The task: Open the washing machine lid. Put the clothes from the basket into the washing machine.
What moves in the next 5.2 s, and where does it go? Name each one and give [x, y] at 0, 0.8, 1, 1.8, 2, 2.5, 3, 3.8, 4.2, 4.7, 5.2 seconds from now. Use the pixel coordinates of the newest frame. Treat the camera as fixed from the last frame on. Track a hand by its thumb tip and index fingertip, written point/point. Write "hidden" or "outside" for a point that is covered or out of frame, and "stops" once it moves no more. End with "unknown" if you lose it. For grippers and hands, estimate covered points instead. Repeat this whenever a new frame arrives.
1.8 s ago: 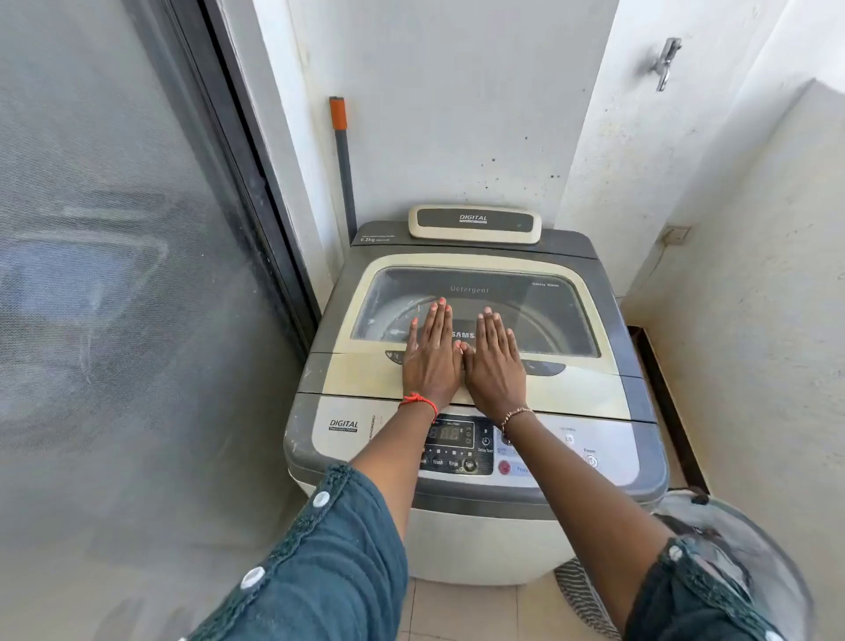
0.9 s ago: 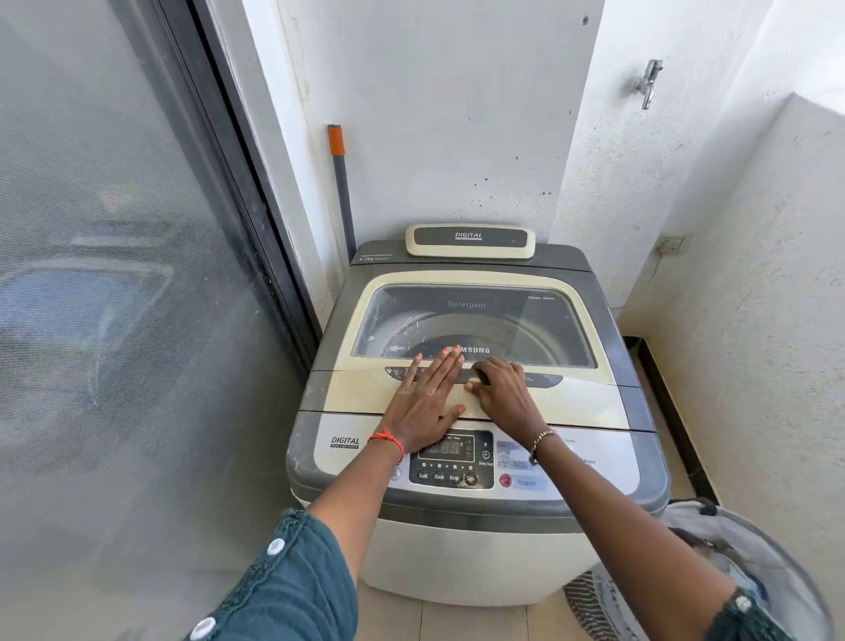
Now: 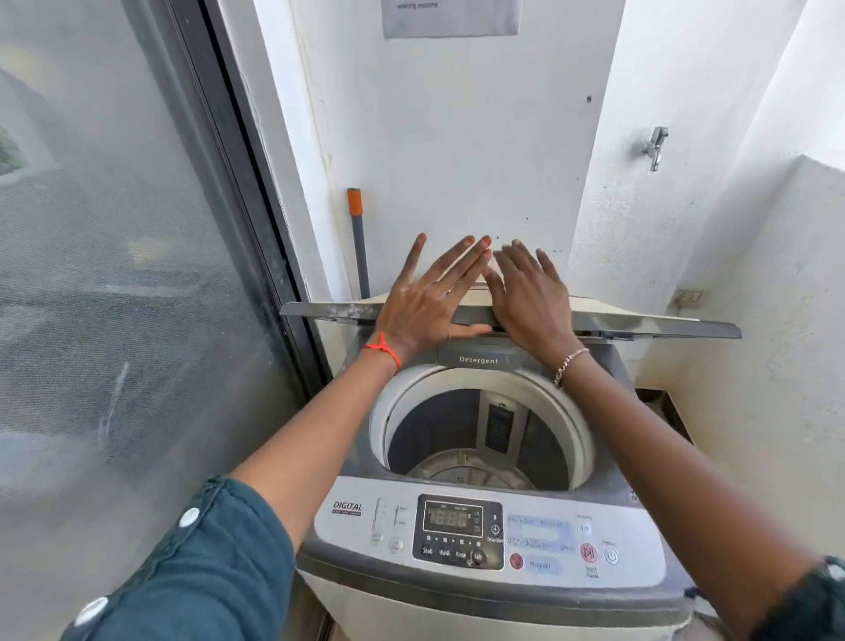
washing machine lid: [495, 317] [494, 260] [493, 258] stops
left hand: [492, 321]/[481, 245] [485, 186]/[471, 133] [481, 193]/[476, 149] [494, 196]/[471, 155] [496, 198]/[472, 153] [498, 206]/[473, 150] [539, 263]/[522, 200] outside outside outside outside/[721, 636]
right hand: [491, 267]/[499, 254] [506, 189]/[508, 158] [506, 178]/[510, 150] [497, 185]/[507, 148] [496, 187]/[509, 147] [494, 194]/[511, 151] [549, 256]/[570, 203] outside outside outside outside

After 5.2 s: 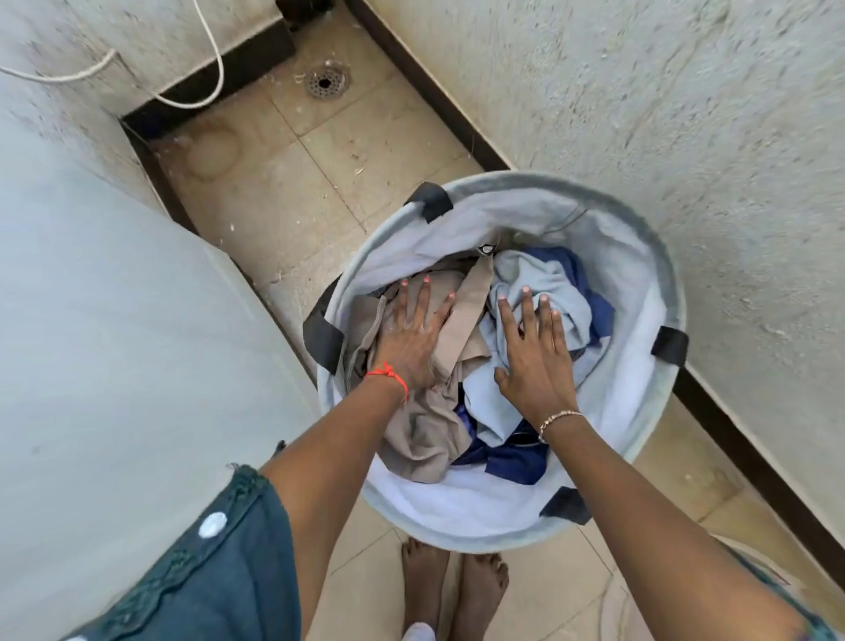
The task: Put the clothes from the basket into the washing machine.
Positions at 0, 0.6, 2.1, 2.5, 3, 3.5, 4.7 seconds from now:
beige garment: [422, 370] [419, 346] hidden hidden hidden hidden hidden
light blue garment: [528, 324] [528, 324] [528, 324] [528, 324] [528, 324] [528, 324] [530, 344]
left hand: [441, 371]/[449, 287] [455, 351]/[463, 316] unknown
right hand: [507, 375]/[508, 303] [483, 371]/[486, 278] unknown

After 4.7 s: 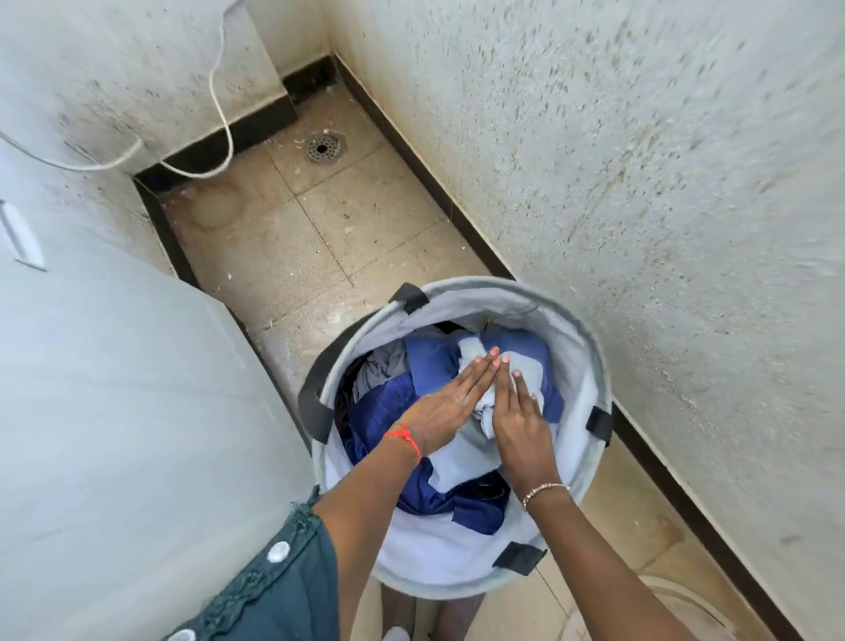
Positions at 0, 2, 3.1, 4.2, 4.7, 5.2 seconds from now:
light blue garment: [482, 410] outside outside stops
royal blue satin curtain: [403, 443] [403, 443] [403, 443] [403, 443] [428, 431] [428, 432]
left hand: [444, 400]/[499, 355] outside unknown
right hand: [506, 413]/[503, 362] outside unknown

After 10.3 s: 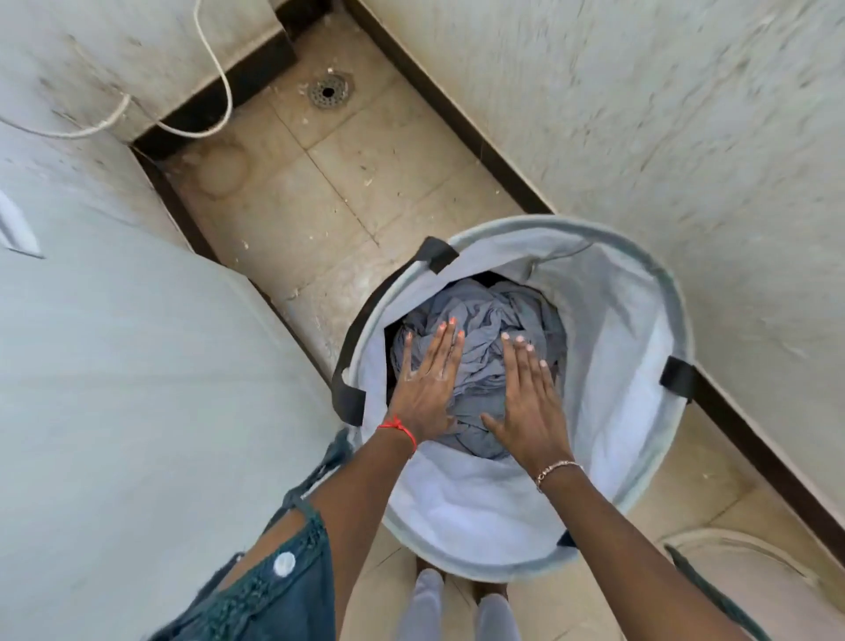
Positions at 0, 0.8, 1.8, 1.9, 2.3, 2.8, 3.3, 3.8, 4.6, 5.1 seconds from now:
grey sheet: [478, 357] [467, 362] [537, 402] [593, 472] hidden hidden hidden hidden outside outside
left hand: [454, 426]/[452, 332] [454, 362]/[455, 315] [548, 413]/[563, 312] [588, 459]/[621, 282] unknown
right hand: [480, 429]/[506, 342] [478, 367]/[471, 312] [604, 420]/[615, 324] [670, 470]/[714, 313] unknown

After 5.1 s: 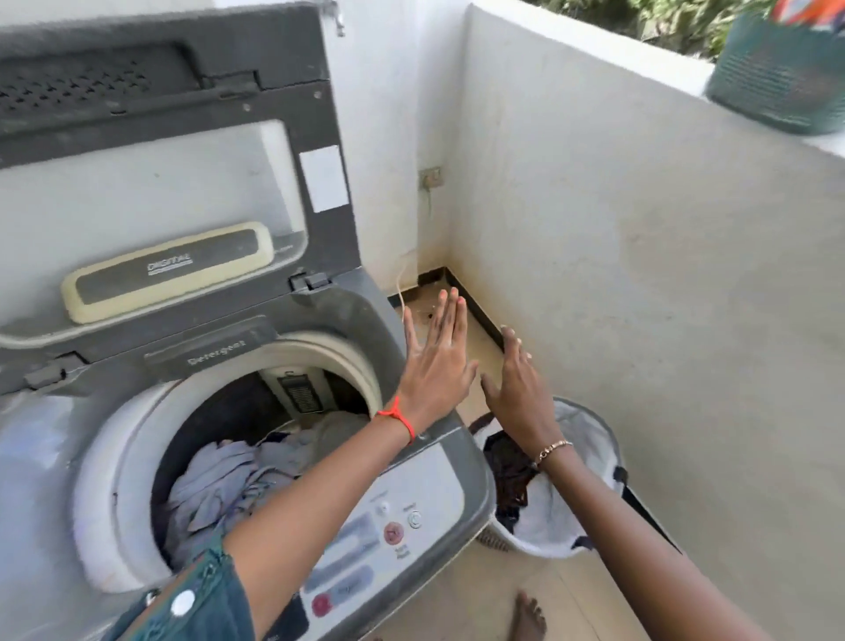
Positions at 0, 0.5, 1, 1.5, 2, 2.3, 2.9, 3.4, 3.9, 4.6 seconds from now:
dark brown satin curtain: [507, 473] [507, 473] [507, 473] [507, 473] [503, 463] [498, 464] [516, 454] [578, 420] [707, 348] [274, 418]
left hand: [473, 363]/[457, 298] [586, 396]/[571, 346] [524, 477]/[511, 441] [494, 504]/[490, 452] [475, 490]/[485, 453] [470, 481]/[482, 456] [497, 474]/[495, 454] [557, 464]/[565, 424] [589, 401]/[654, 352] outside
right hand: [483, 372]/[506, 326] [609, 419]/[625, 385] [543, 480]/[554, 449] [510, 491]/[517, 455] [512, 485]/[503, 448] [504, 478]/[496, 447] [518, 462]/[509, 457] [593, 485]/[578, 444] [654, 408]/[618, 345] [260, 90]/outside

